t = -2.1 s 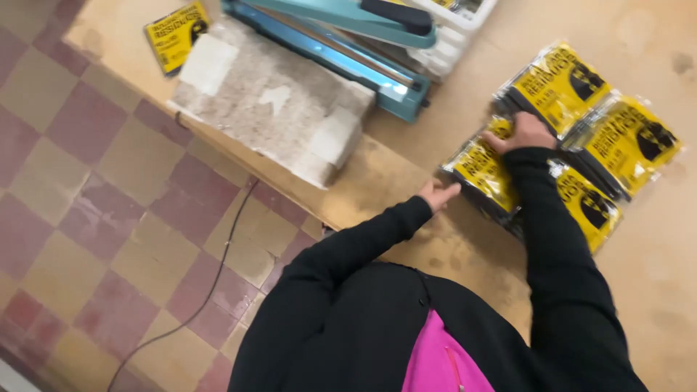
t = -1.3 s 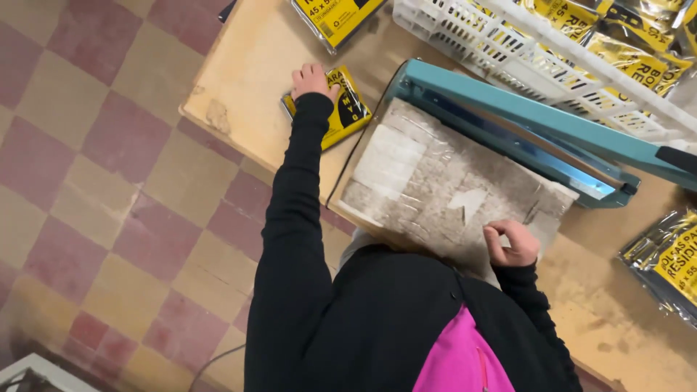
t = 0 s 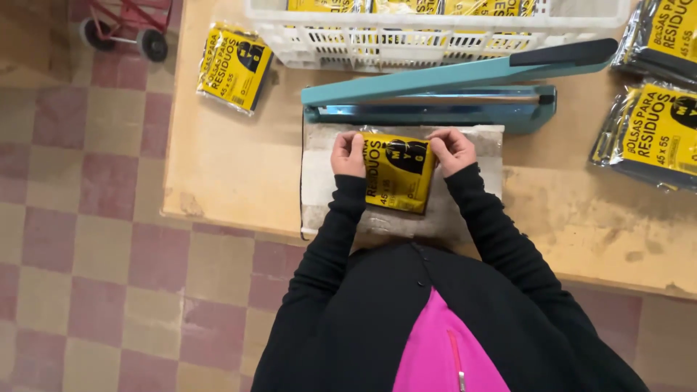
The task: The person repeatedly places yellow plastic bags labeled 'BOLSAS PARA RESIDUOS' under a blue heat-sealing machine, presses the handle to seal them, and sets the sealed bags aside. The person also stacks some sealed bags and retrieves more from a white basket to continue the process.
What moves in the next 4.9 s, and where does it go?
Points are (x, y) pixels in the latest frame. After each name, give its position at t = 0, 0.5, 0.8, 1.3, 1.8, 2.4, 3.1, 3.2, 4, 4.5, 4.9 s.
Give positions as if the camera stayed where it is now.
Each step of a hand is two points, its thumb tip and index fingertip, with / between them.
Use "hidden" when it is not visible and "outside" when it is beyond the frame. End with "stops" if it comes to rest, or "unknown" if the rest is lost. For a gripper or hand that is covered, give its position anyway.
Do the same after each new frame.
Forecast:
blue heat sealer with hinged handle: (441, 87) (441, 87) (441, 87) (438, 110) (439, 113) (439, 116) (447, 110) (444, 110) (454, 97) stops
yellow pack of trash bags: (396, 171) (405, 155) (405, 149) (406, 151) (409, 147) (409, 147) (409, 147) (409, 147) (432, 149) (551, 210) (568, 208)
yellow pack of trash bags: (234, 69) (234, 69) (234, 69) (234, 69) (234, 69) (246, 89) (287, 153) (286, 157) (270, 142) (423, 173) (416, 172)
left hand: (358, 136)/(358, 137) (373, 128)/(363, 132) (371, 129)/(363, 131) (369, 131)/(363, 135) (294, 103)/(289, 111) (263, 120)/(258, 113) (281, 141)/(261, 132) (279, 141)/(264, 136) (247, 160)/(240, 151) (377, 170)/(377, 165) (373, 141)/(376, 139)
right hand: (443, 136)/(432, 136) (442, 114)/(446, 116) (449, 111)/(454, 113) (418, 87)/(442, 85) (415, 107)/(441, 100) (419, 102)/(446, 96) (422, 90)/(450, 85) (426, 88)/(452, 84) (457, 139)/(475, 131) (566, 203)/(595, 198) (459, 140)/(455, 141)

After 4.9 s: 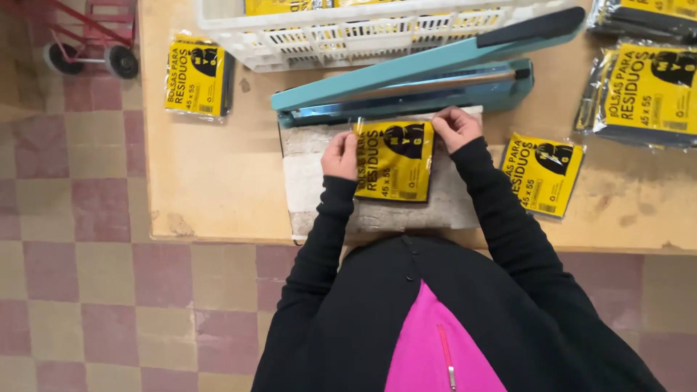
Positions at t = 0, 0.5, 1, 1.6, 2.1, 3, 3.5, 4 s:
blue heat sealer with hinged handle: (414, 76) (414, 76) (415, 83) (416, 96) (416, 95) (427, 84) stops
yellow pack of trash bags: (392, 161) (391, 136) (394, 135) (393, 138) (393, 138) (393, 138) (451, 140) (573, 177)
yellow pack of trash bags: (197, 78) (197, 78) (197, 78) (197, 78) (214, 87) (177, 156) (343, 173) (439, 188)
left hand: (345, 136)/(348, 133) (354, 115)/(342, 118) (356, 114)/(347, 119) (246, 98)/(244, 110) (202, 95)/(183, 95) (167, 164)/(157, 173) (291, 193)/(288, 184) (390, 178)/(389, 168)
right hand: (433, 120)/(429, 121) (430, 92)/(437, 94) (399, 58)/(421, 52) (403, 89)/(424, 79) (407, 86)/(426, 78) (432, 98)/(430, 100) (488, 139)/(500, 131) (501, 176)/(512, 139)

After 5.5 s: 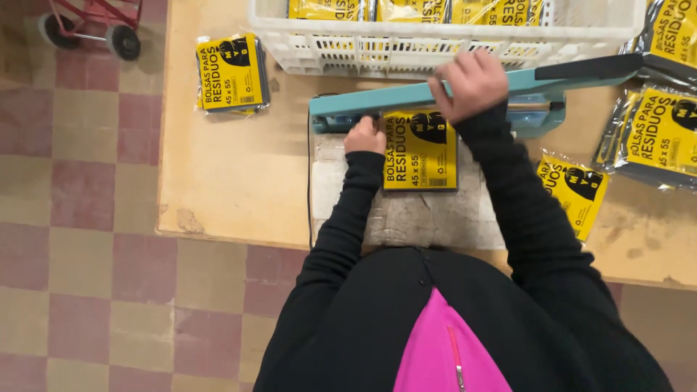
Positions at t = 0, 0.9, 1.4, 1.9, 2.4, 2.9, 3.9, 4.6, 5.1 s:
blue heat sealer with hinged handle: (452, 98) (447, 106) (444, 111) (446, 103) (464, 98) (464, 98) (464, 98) (464, 98) (454, 99)
yellow pack of trash bags: (419, 150) (420, 145) (420, 145) (420, 145) (425, 151) (542, 188) (562, 189) stops
yellow pack of trash bags: (231, 73) (230, 68) (216, 78) (206, 103) (302, 184) (437, 197) (429, 178) (427, 147) (426, 147)
left hand: (380, 123)/(373, 130) (241, 77)/(224, 79) (198, 87)/(189, 90) (180, 116)/(166, 105) (260, 196)/(251, 199) (378, 200)/(379, 191) (391, 144)/(389, 138) (388, 117)/(379, 123) (384, 122)/(379, 125)
right hand: (437, 77)/(447, 80) (427, 94)/(443, 88) (426, 96)/(442, 89) (426, 82)/(442, 75) (445, 134)/(471, 118) (567, 178)/(584, 171) (466, 135)/(466, 140) (461, 106)/(466, 106) (431, 81)/(451, 72)

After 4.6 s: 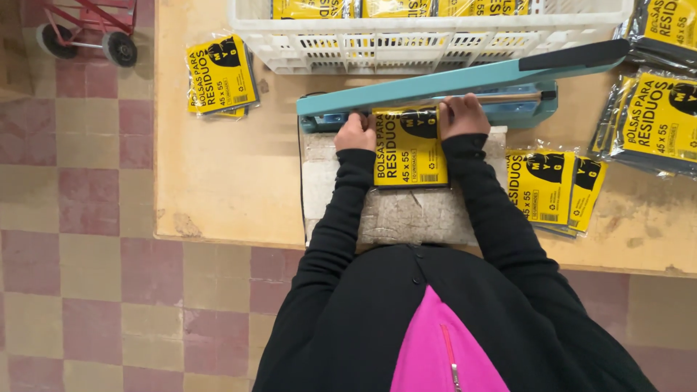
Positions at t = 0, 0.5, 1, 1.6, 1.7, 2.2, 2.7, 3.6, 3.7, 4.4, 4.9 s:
blue heat sealer with hinged handle: (441, 89) (435, 98) (437, 107) (436, 112) (435, 115) (435, 104) (448, 97) stops
yellow pack of trash bags: (409, 147) (409, 147) (411, 152) (411, 152) (411, 152) (411, 152) (414, 153) (569, 190) stops
yellow pack of trash bags: (220, 74) (220, 74) (220, 74) (225, 87) (214, 89) (213, 149) (337, 196) (431, 211) (429, 201) (411, 163) (412, 153)
left hand: (372, 117)/(364, 124) (369, 123)/(364, 126) (277, 103)/(274, 122) (219, 103)/(211, 107) (205, 101)/(195, 100) (188, 154)/(164, 140) (288, 191)/(281, 190) (387, 185)/(387, 183) (377, 174)/(379, 175) (372, 146)/(363, 145) (372, 134)/(371, 117)
right hand: (443, 104)/(448, 104) (411, 81)/(431, 71) (413, 104)/(431, 94) (415, 102)/(434, 90) (414, 103)/(435, 91) (421, 86)/(431, 80) (440, 141)/(459, 133) (453, 174)/(452, 168) (454, 164)/(449, 165) (446, 125)/(447, 124) (446, 110)/(447, 108)

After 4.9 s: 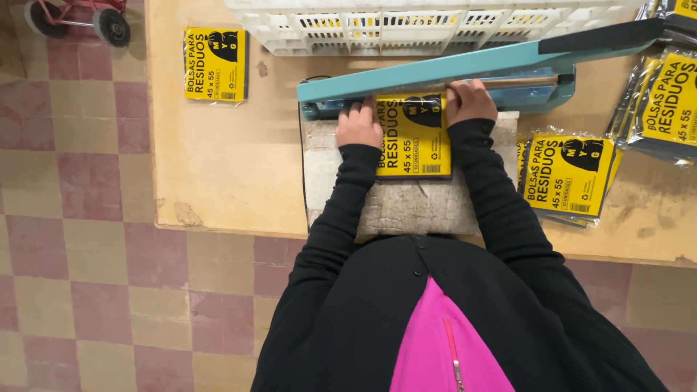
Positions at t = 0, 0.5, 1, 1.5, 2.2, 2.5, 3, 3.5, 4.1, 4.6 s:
yellow pack of trash bags: (413, 136) (412, 134) (416, 130) (416, 130) (416, 130) (416, 130) (465, 132) (556, 136) stops
yellow pack of trash bags: (216, 64) (216, 64) (216, 64) (224, 70) (181, 71) (226, 134) (364, 177) (450, 196) (428, 196) (418, 160)
left hand: (372, 114)/(371, 96) (372, 106)/(362, 105) (322, 91)/(313, 100) (215, 71)/(176, 73) (161, 69)/(146, 53) (194, 147)/(189, 140) (302, 186)/(300, 179) (386, 175)/(387, 168) (384, 166)/(386, 162) (374, 128)/(370, 119)
right hand: (450, 88)/(452, 86) (421, 49)/(435, 43) (428, 72)/(437, 62) (430, 76)/(440, 67) (416, 60)/(431, 49) (446, 83)/(448, 86) (501, 127)/(521, 103) (492, 188)/(517, 139) (469, 162)/(461, 163) (460, 110)/(457, 107)

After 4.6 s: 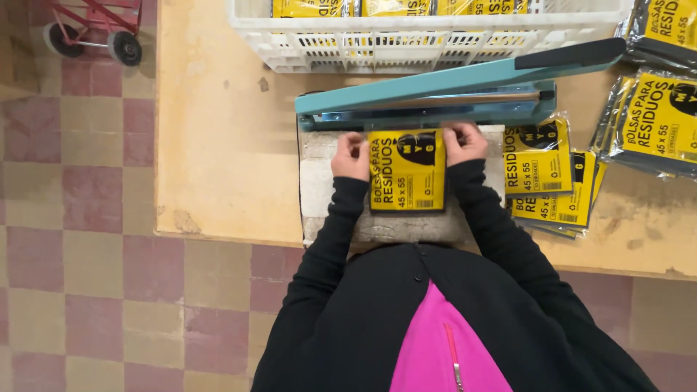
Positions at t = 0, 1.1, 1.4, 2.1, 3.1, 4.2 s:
blue heat sealer with hinged handle: (439, 89) (434, 93) (433, 97) (431, 94) (431, 103) (431, 103)
yellow pack of trash bags: (406, 170) (406, 141) (408, 143) (411, 139) (418, 170) (548, 204)
left hand: (366, 142)/(363, 134) (365, 113)/(360, 118) (371, 115)/(362, 125) (389, 134)/(366, 120) (383, 146)/(376, 147) (502, 165)/(503, 160)
right hand: (447, 127)/(444, 124) (415, 80)/(435, 72) (415, 85)/(433, 75) (417, 80)/(434, 73) (459, 129)/(457, 126) (583, 197)/(610, 189)

